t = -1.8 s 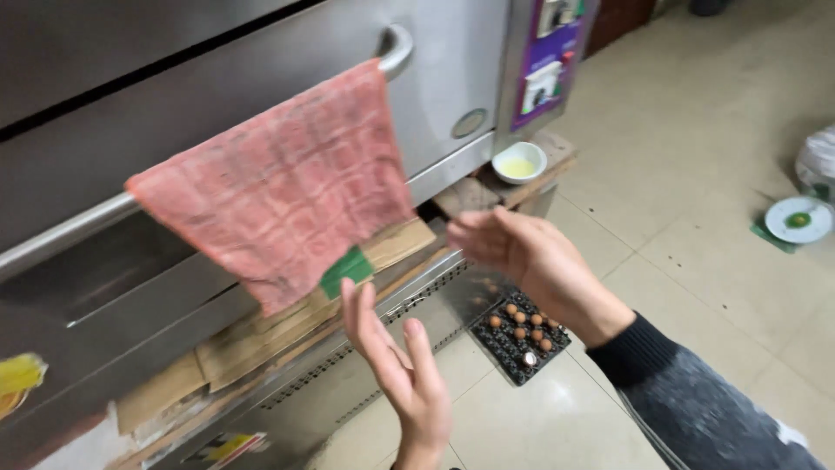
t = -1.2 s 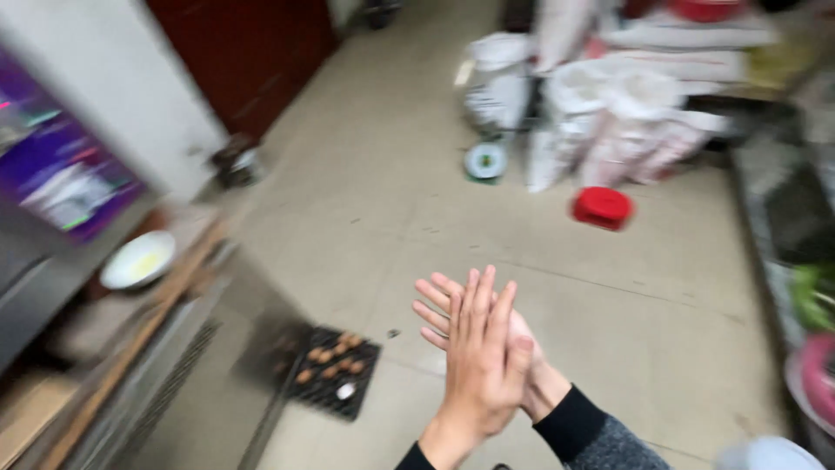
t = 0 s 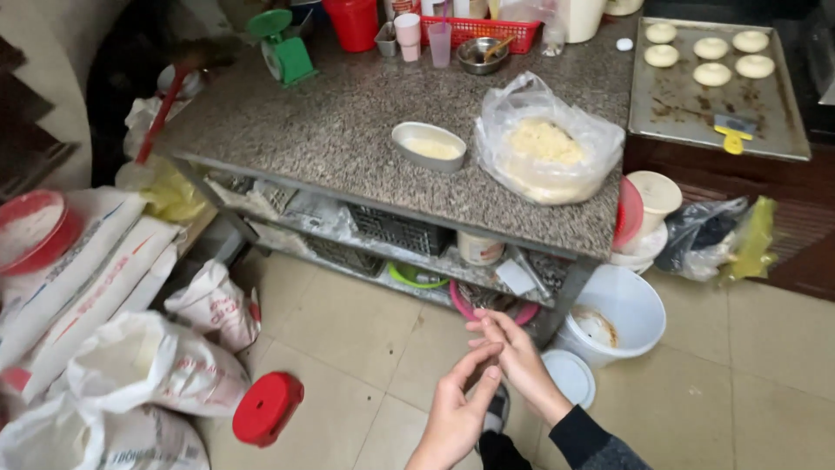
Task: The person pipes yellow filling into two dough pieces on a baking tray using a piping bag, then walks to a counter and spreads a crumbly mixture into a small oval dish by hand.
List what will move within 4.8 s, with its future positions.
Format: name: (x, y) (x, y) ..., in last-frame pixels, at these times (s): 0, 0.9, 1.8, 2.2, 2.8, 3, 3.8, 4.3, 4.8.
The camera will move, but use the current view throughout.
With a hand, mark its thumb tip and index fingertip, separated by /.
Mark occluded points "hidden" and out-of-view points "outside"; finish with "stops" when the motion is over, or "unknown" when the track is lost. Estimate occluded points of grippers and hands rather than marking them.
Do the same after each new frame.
handful of pale yellow crumbly mixture: hidden hidden (574, 145) (499, 117) (423, 113) stops
left hand: (496, 369)/(502, 347) (446, 145)/(452, 148) (426, 139)/(433, 143) (427, 133)/(435, 137) (417, 116)/(421, 117) (419, 115)/(422, 120) (421, 114)/(423, 119) (418, 116)/(421, 118) (415, 106)/(418, 117)
right hand: (486, 318)/(473, 314) (533, 132)/(532, 132) (578, 140)/(579, 139) (507, 110)/(502, 112) (418, 110)/(420, 114) (421, 107)/(420, 111) (424, 120)/(428, 123) stops

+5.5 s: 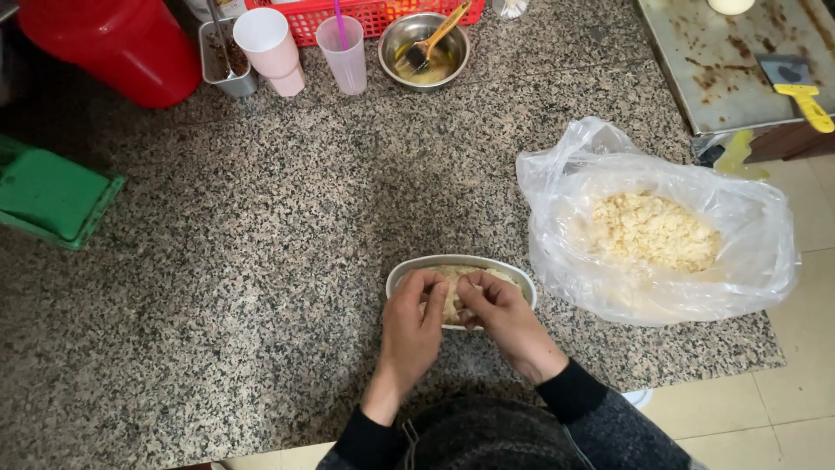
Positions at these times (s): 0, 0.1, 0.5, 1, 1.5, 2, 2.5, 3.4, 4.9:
handful of pale yellow crumbly mixture: (457, 290) (458, 296) (454, 291) (456, 285) (464, 287) (457, 289) (453, 286) (452, 291) (485, 291)
right hand: (458, 284)/(449, 295) (459, 282)/(447, 293) (460, 284)/(450, 287) (460, 286)/(450, 283) (467, 283)/(456, 285) (460, 284)/(452, 291) (457, 291)/(448, 295) (456, 295)/(448, 298) (485, 285)/(477, 292)

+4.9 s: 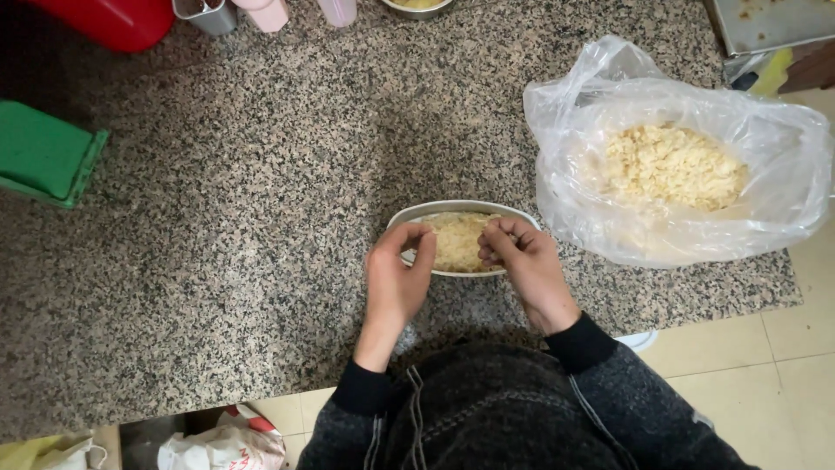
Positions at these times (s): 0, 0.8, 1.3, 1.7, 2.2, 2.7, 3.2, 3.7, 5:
handful of pale yellow crumbly mixture: (489, 235) (480, 253) (477, 242) (459, 245) (470, 246) (462, 246) (463, 247) (458, 245) (476, 236)
left hand: (428, 234)/(433, 236) (429, 236)/(431, 229) (464, 251)/(464, 249) (441, 239)/(454, 233) (427, 237)/(434, 219) (458, 246)/(458, 242) (458, 246)/(459, 247) (450, 242)/(453, 250) (429, 238)/(428, 238)
right hand: (490, 229)/(481, 237) (485, 227)/(457, 237) (475, 246)/(465, 222) (468, 241)/(454, 239) (472, 241)/(463, 247) (467, 242)/(457, 251) (467, 237)/(458, 255) (456, 243)/(454, 248) (481, 230)/(465, 227)

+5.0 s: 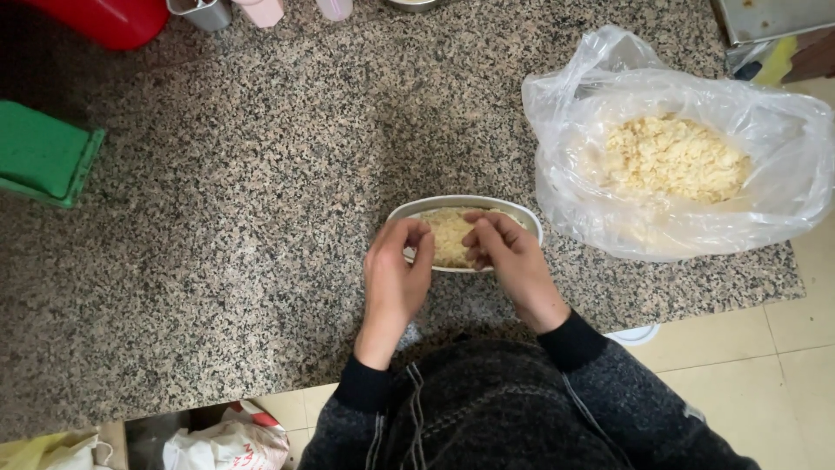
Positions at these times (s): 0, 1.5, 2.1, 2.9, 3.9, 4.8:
handful of pale yellow crumbly mixture: (475, 231) (468, 235) (464, 238) (472, 236) (458, 239) (470, 244)
left hand: (428, 234)/(427, 234) (430, 228)/(434, 231) (435, 234)/(441, 245) (424, 235)/(429, 239) (451, 242)/(449, 228) (430, 230)/(432, 227)
right hand: (480, 225)/(464, 222) (467, 233)/(461, 241) (464, 233)/(459, 240) (465, 233)/(462, 240) (459, 243)/(447, 234) (480, 233)/(460, 220)

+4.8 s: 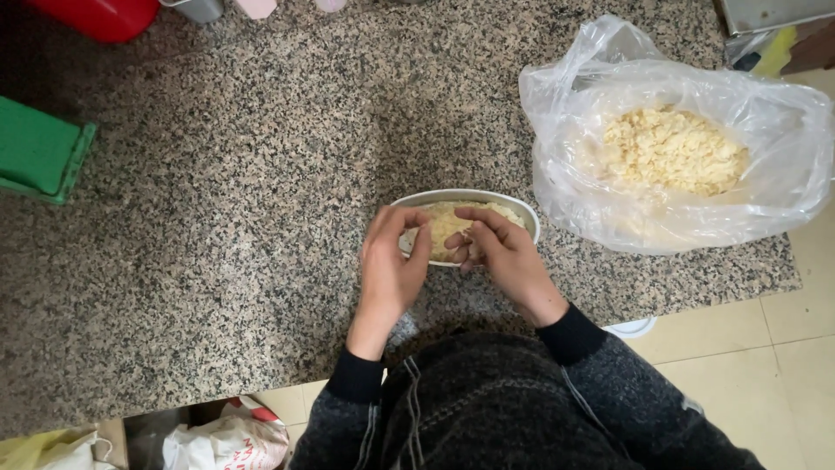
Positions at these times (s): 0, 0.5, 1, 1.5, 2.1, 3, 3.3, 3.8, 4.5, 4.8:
left hand: (426, 225)/(428, 222) (434, 229)/(434, 226) (455, 241)/(457, 237) (432, 228)/(436, 226) (428, 232)/(433, 223) (448, 233)/(449, 238) (443, 231)/(445, 242) (450, 235)/(450, 235) (432, 223)/(436, 221) (446, 232)/(446, 222)
right hand: (476, 227)/(456, 214) (467, 237)/(450, 212) (467, 231)/(446, 209) (472, 242)/(453, 206) (469, 244)/(452, 206) (468, 233)/(452, 216) (460, 234)/(453, 237) (463, 234)/(454, 239) (474, 223)/(462, 236) (475, 225)/(463, 238)

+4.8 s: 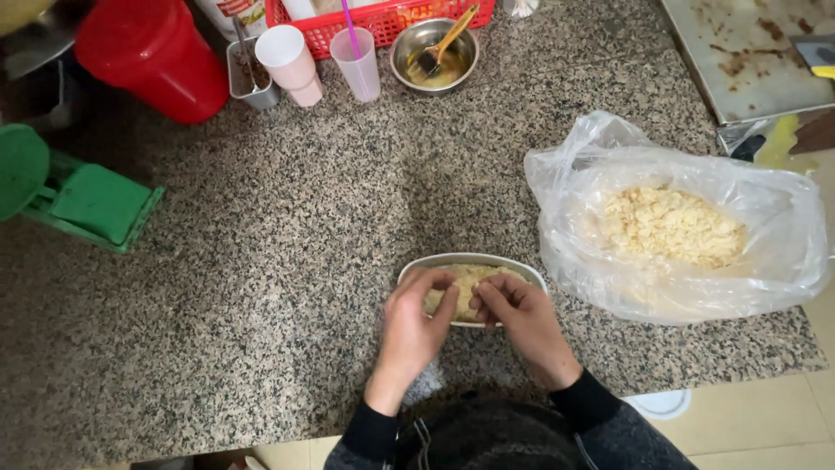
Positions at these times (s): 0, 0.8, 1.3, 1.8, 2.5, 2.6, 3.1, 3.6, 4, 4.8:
left hand: (457, 292)/(456, 283) (463, 289)/(465, 287) (474, 288)/(477, 288) (470, 286)/(472, 296) (479, 290)/(482, 299) (475, 290)/(477, 296) (434, 286)/(439, 288) (433, 294)/(433, 290) (462, 300)/(466, 291) (437, 284)/(438, 283)
right hand: (483, 287)/(473, 299) (473, 284)/(465, 293) (482, 286)/(472, 294) (485, 293)/(478, 293) (485, 286)/(479, 293) (485, 286)/(478, 293) (485, 282)/(479, 296) (484, 268)/(459, 269) (471, 288)/(456, 270) (474, 290)/(466, 283)

